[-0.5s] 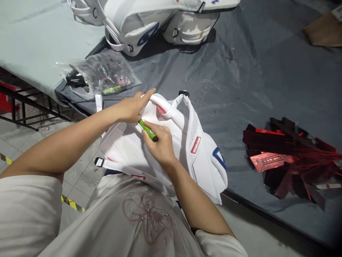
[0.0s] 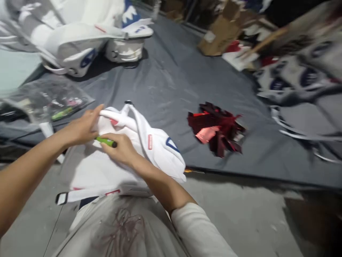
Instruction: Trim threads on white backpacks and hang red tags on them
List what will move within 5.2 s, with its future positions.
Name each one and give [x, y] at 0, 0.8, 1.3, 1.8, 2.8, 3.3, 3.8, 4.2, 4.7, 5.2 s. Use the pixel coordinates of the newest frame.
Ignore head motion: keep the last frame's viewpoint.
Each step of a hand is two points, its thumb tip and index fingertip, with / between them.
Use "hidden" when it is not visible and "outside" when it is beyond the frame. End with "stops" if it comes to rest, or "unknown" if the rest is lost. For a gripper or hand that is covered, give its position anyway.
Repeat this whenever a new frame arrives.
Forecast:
white shark backpack: [126, 157] [132, 163] [131, 155] [131, 159] [132, 156] [130, 157] [129, 157] [137, 163] [122, 169] [125, 161]
green thread-trimming pen: [106, 141] [119, 145] [191, 139] hidden hidden hidden hidden hidden [167, 152] hidden
clear plastic bag of cards: [45, 102] [84, 95] [116, 94] [143, 99] [177, 107] [181, 113] [180, 113] [183, 115] [180, 120] [180, 120]
small black and pink card: hidden hidden hidden hidden hidden hidden hidden hidden [139, 145] [117, 140]
left hand: [99, 132]/[103, 106] [110, 113]/[110, 106] [139, 93]/[141, 86] [128, 142]/[132, 123] [120, 124]/[114, 107] [120, 123]/[114, 108] [118, 122]/[114, 108] [125, 123]/[121, 111] [140, 146]/[134, 147] [98, 149]/[82, 130]
right hand: [104, 144]/[100, 139] [117, 145]/[112, 140] [173, 129]/[169, 120] unknown

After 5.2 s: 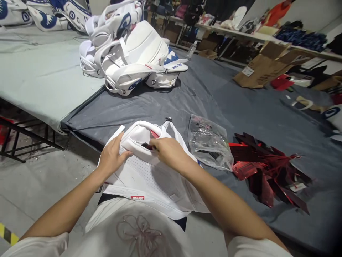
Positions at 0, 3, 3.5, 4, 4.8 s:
white shark backpack: [150, 168] hidden outside [330, 172] outside
clear plastic bag of cards: [209, 143] [171, 123] [164, 124] [166, 124] [170, 124]
bunch of red tags: [268, 171] [268, 171] [268, 171] [268, 171] [246, 143]
left hand: [130, 150]/[123, 131] [173, 138]/[173, 129] [166, 142]/[165, 133] stops

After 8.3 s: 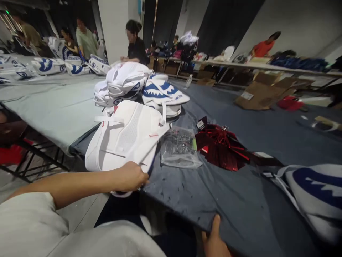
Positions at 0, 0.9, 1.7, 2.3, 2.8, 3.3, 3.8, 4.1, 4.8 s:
white shark backpack: [127, 139] [132, 180] [133, 189] [127, 181] [135, 178] [134, 179] [136, 178] [130, 187] [140, 178]
green thread-trimming pen: hidden hidden [178, 208] hidden hidden hidden hidden hidden [203, 201]
left hand: [140, 178]/[140, 178] [168, 162]/[164, 156] [154, 183]/[158, 173] [159, 175]/[157, 170] [161, 172]/[159, 170] [160, 165]/[163, 157] [147, 137]/[138, 135] [136, 138]/[131, 132] [171, 170]/[170, 163]
right hand: [205, 227]/[220, 219] [166, 203]/[173, 194] [164, 204]/[167, 199] [165, 177]/[158, 171] [163, 171]/[162, 173] [163, 169]/[163, 169] [166, 152]/[164, 150] [156, 136]/[156, 136] [188, 184]/[182, 181]

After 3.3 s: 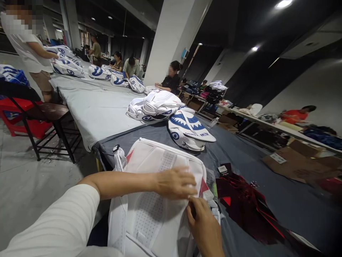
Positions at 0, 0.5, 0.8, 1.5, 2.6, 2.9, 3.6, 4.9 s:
white shark backpack: [160, 200] [161, 200] [159, 207] [164, 198] [166, 170] [168, 169] [172, 170] [165, 179]
green thread-trimming pen: hidden hidden hidden outside [216, 233] [219, 230] [219, 228] [216, 224]
left hand: [194, 197]/[195, 189] [183, 162]/[171, 156] [175, 159]/[168, 152] [201, 207]/[199, 199] [192, 211]/[179, 198] [192, 210]/[180, 198] [189, 210]/[178, 196] [199, 211]/[184, 199]
right hand: [190, 202]/[188, 201] [198, 185]/[195, 182] [199, 167]/[198, 166] [221, 232]/[210, 224] [204, 208]/[198, 217] [205, 206]/[200, 216] [206, 205]/[201, 216] [204, 207]/[200, 217]

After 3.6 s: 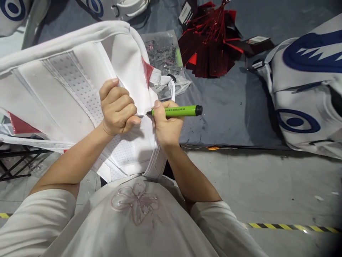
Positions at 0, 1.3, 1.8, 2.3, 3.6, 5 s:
white shark backpack: [85, 96] [92, 117] [110, 149] [143, 182] [134, 160] [132, 154]
green thread-trimming pen: [176, 111] [172, 111] [173, 134] [194, 168] [157, 148] [162, 128]
left hand: [137, 126]/[129, 115] [146, 119]/[134, 113] [131, 123]/[118, 114] [146, 160]/[136, 150] [137, 123]/[126, 83] [127, 118]/[126, 86]
right hand: [156, 99]/[157, 115] [153, 105]/[155, 117] [143, 127]/[149, 120] [164, 160]/[171, 124] [138, 136]/[139, 118] [140, 123]/[146, 110]

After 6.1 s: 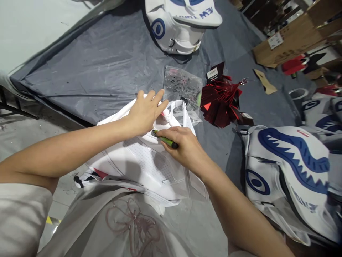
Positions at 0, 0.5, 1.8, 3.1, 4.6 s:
white shark backpack: [144, 157] [144, 155] [147, 154] [160, 160] [160, 160]
green thread-trimming pen: [166, 140] [167, 141] [163, 141] [153, 136] [142, 130]
left hand: [157, 123]/[169, 102] [156, 121]/[169, 102] [154, 119]/[167, 103] [134, 123]/[158, 90] [129, 117]/[140, 87]
right hand: [163, 141]/[156, 136] [164, 141]/[153, 137] [157, 139]/[156, 135] [149, 135]/[146, 129] [139, 130]/[136, 125]

